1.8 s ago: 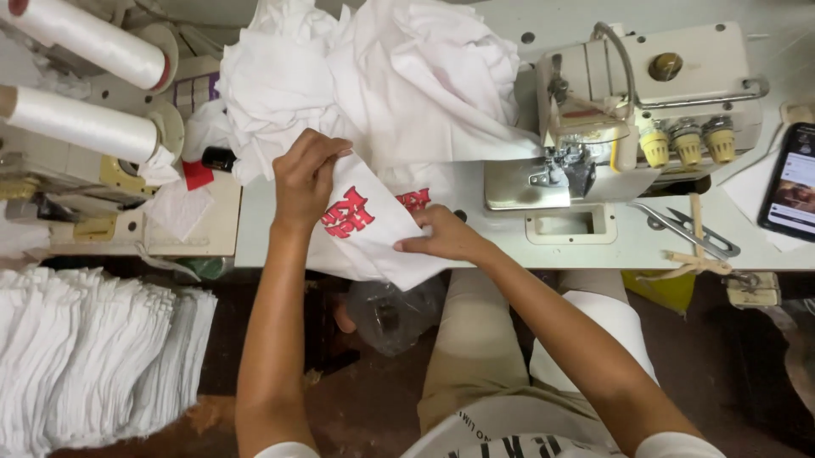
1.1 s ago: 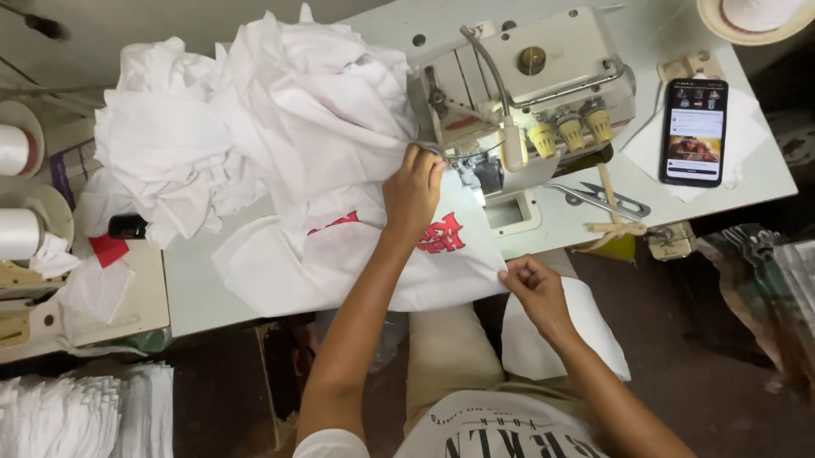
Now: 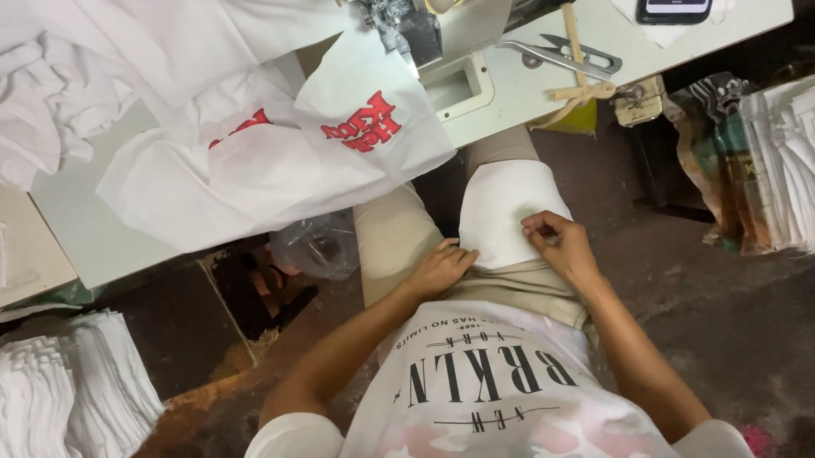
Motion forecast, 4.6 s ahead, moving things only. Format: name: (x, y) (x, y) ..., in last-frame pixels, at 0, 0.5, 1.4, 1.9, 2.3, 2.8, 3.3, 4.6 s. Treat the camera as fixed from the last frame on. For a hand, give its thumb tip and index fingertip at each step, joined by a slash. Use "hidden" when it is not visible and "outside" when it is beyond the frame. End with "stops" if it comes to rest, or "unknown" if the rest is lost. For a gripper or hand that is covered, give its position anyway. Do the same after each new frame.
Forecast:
white fabric panel with red Hello Kitty print: (365, 127) (365, 127) (365, 127) (379, 128) (390, 129) (313, 249) (374, 220) (380, 132)
plain white fabric panel: (512, 214) (509, 208) (546, 197) (368, 229) (370, 161) (318, 322) (362, 281) (380, 134)
left hand: (467, 261)/(475, 256) (466, 254)/(471, 250) (488, 180)/(487, 179) (356, 47)/(347, 54) (358, 55)/(350, 62) (125, 243)/(145, 249) (221, 223)/(226, 210) (356, 62)/(352, 42)
right hand: (528, 234)/(523, 226) (504, 167)/(507, 157) (593, 191)/(587, 183) (444, 205)/(440, 201) (421, 155)/(426, 147) (486, 282)/(485, 266) (508, 273)/(515, 268) (427, 144)/(430, 132)

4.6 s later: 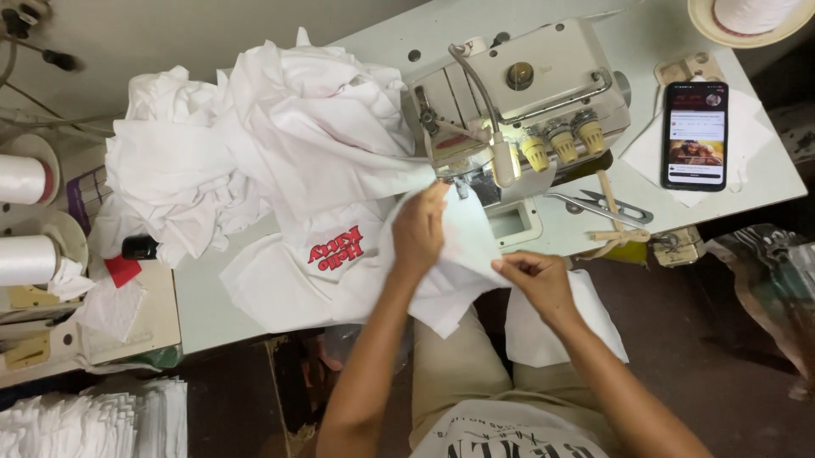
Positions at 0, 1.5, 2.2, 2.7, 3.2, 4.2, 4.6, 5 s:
white fabric panel with red Hello Kitty print: (452, 252) (352, 133) (342, 145) (331, 154) stops
plain white fabric panel: (455, 254) (365, 144) (347, 149) (338, 160) stops
white fabric panel with red Hello Kitty print: (334, 252) (334, 252) (334, 252) (336, 260) (304, 266) (434, 263) (472, 254) (472, 254)
left hand: (442, 202)/(440, 189) (393, 156)/(379, 140) (286, 117)/(280, 113) (362, 210)/(371, 208) (301, 279)/(313, 277) (428, 174)/(419, 159) (514, 347)/(512, 346) (511, 350)/(513, 352)
right hand: (491, 265)/(494, 256) (487, 231)/(487, 246) (445, 283)/(450, 290) (394, 295)/(386, 280) (346, 243)/(348, 218) (508, 283)/(507, 282) (582, 317)/(577, 311) (566, 348)/(560, 340)

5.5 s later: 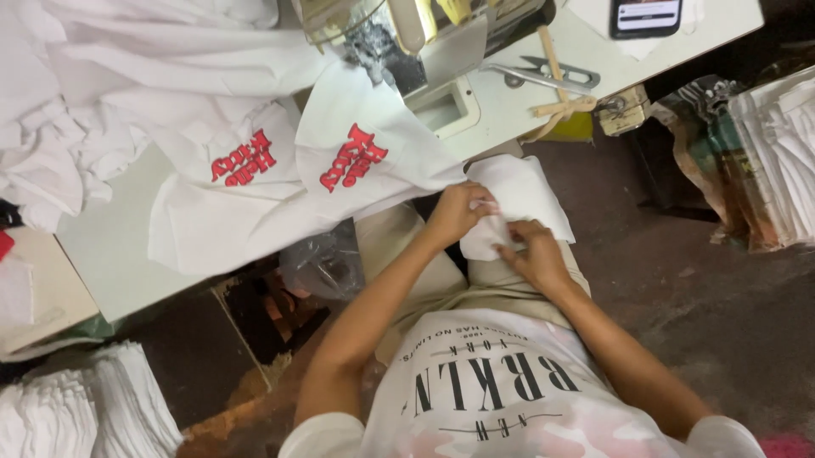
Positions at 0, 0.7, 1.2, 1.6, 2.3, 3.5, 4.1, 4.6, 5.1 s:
white fabric panel with red Hello Kitty print: (355, 158) (355, 158) (333, 191) (279, 324) (320, 183) (259, 119) (266, 124) (253, 100) (257, 62)
plain white fabric panel: (509, 210) (376, 211) (355, 193) (369, 270) (359, 199) (314, 146) (294, 138) (278, 121) (277, 87)
left hand: (496, 209)/(494, 205) (311, 87)/(307, 95) (306, 122)/(306, 119) (246, 222)/(245, 217) (334, 73)/(325, 71) (251, 170)/(208, 142) (332, 63)/(293, 18) (322, 37)/outside (253, 64)/(186, 40)
right hand: (498, 248)/(503, 229) (451, 199)/(447, 185) (432, 188)/(432, 179) (484, 255)/(477, 242) (445, 205)/(453, 173) (392, 147)/(396, 139) (396, 123)/(401, 129) (390, 103)/(402, 124) (449, 113)/(462, 141)

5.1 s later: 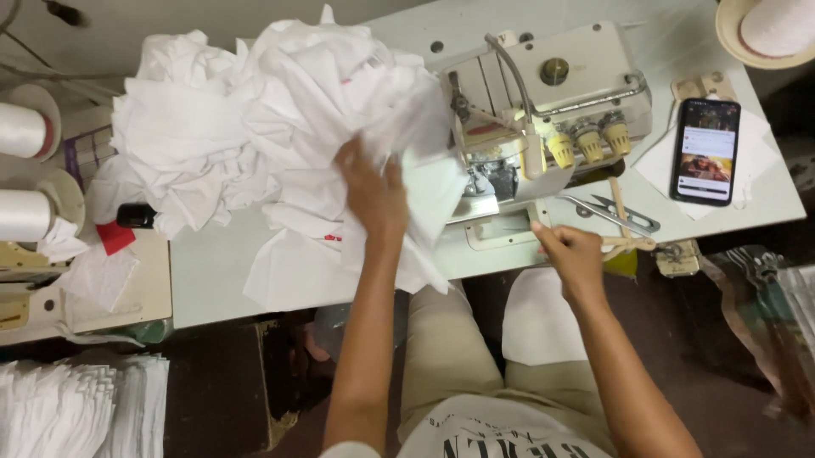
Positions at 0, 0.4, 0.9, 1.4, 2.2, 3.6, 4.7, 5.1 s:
white fabric panel with red Hello Kitty print: (401, 159) (360, 113) (283, 101) stops
plain white fabric panel: (407, 178) (362, 135) (345, 161) stops
white fabric panel with red Hello Kitty print: (318, 248) (318, 248) (318, 247) (363, 253) (465, 238) (492, 237) stops
plain white fabric panel: (548, 318) (548, 318) (548, 318) (548, 318) (548, 318) (561, 313) stops
left hand: (393, 158)/(357, 135) (277, 114)/(270, 84) (380, 202)/(384, 199) (381, 203)/(376, 204) (458, 176)/(452, 155) (508, 335)/(504, 340) (509, 348)/(510, 344) (506, 337)/(505, 335)
right hand: (534, 227)/(541, 251) (522, 258)/(534, 287) (403, 281)/(396, 258) (415, 287)/(418, 262) (502, 260)/(500, 259) (543, 356)/(538, 345) (527, 355)/(521, 341) (548, 353)/(542, 337)

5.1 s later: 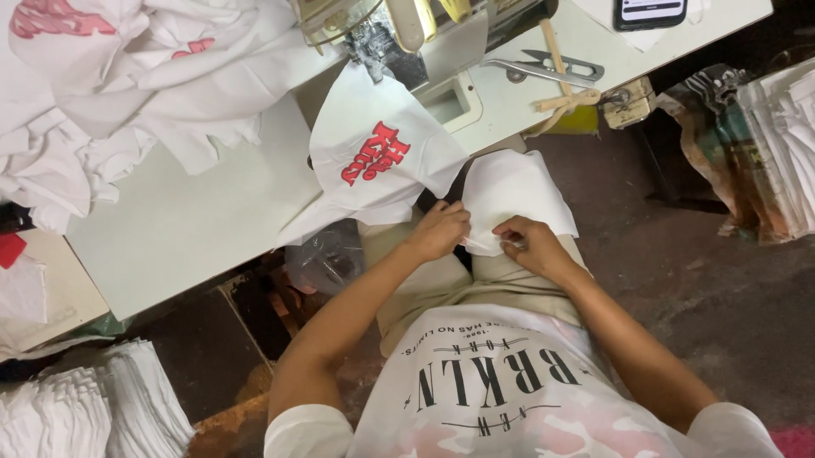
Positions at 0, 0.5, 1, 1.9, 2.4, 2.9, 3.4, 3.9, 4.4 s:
white fabric panel with red Hello Kitty print: (376, 155) (376, 155) (376, 155) (340, 257) (377, 258) (355, 175) (373, 158) (331, 150) (289, 162)
plain white fabric panel: (514, 201) (529, 202) (409, 238) (346, 261) (389, 262) (366, 196) (383, 162) (342, 148) (295, 164)
left hand: (463, 239)/(462, 237) (514, 178)/(515, 178) (334, 153)/(335, 157) (216, 272)/(207, 274) (239, 274)/(235, 262) (337, 82)/(334, 88) (394, 111)/(378, 83) (305, 100)/(258, 72) (360, 115)/(327, 71)
right hand: (504, 246)/(496, 232) (559, 210)/(557, 198) (486, 267)/(480, 259) (473, 258)/(463, 254) (529, 256)/(527, 240) (461, 195)/(462, 162) (439, 127)/(439, 120) (391, 133)/(392, 136) (419, 173)/(419, 175)

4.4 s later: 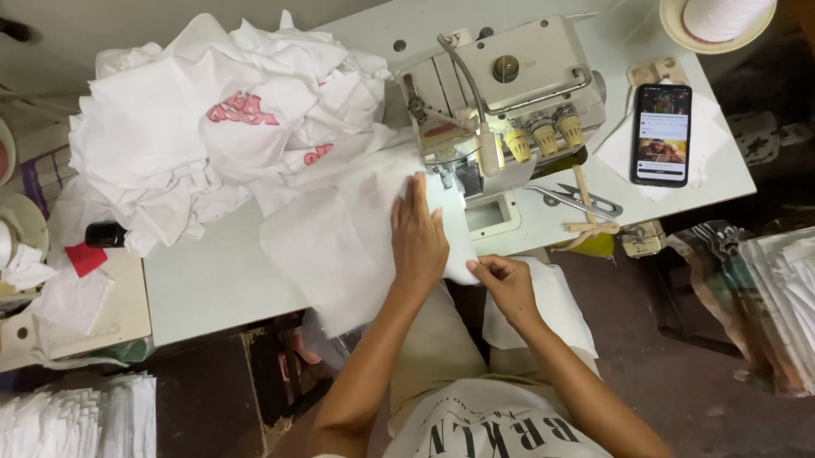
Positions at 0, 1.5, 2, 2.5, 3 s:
white fabric panel with red Hello Kitty print: (369, 235) (420, 270) (399, 259) (319, 269) (319, 269)
plain white fabric panel: (372, 238) (429, 266) (405, 261) (322, 273) (322, 273)
small stack of white fabric panels: (540, 312) (540, 312) (540, 312) (552, 310) outside
left hand: (437, 210)/(420, 176) (404, 269)/(388, 255) (324, 263)/(309, 232) (427, 284)/(423, 264) (360, 278)/(372, 270)
right hand: (470, 263)/(469, 265) (462, 235)/(457, 243) (530, 261)/(525, 271) (590, 305)/(589, 311) outside

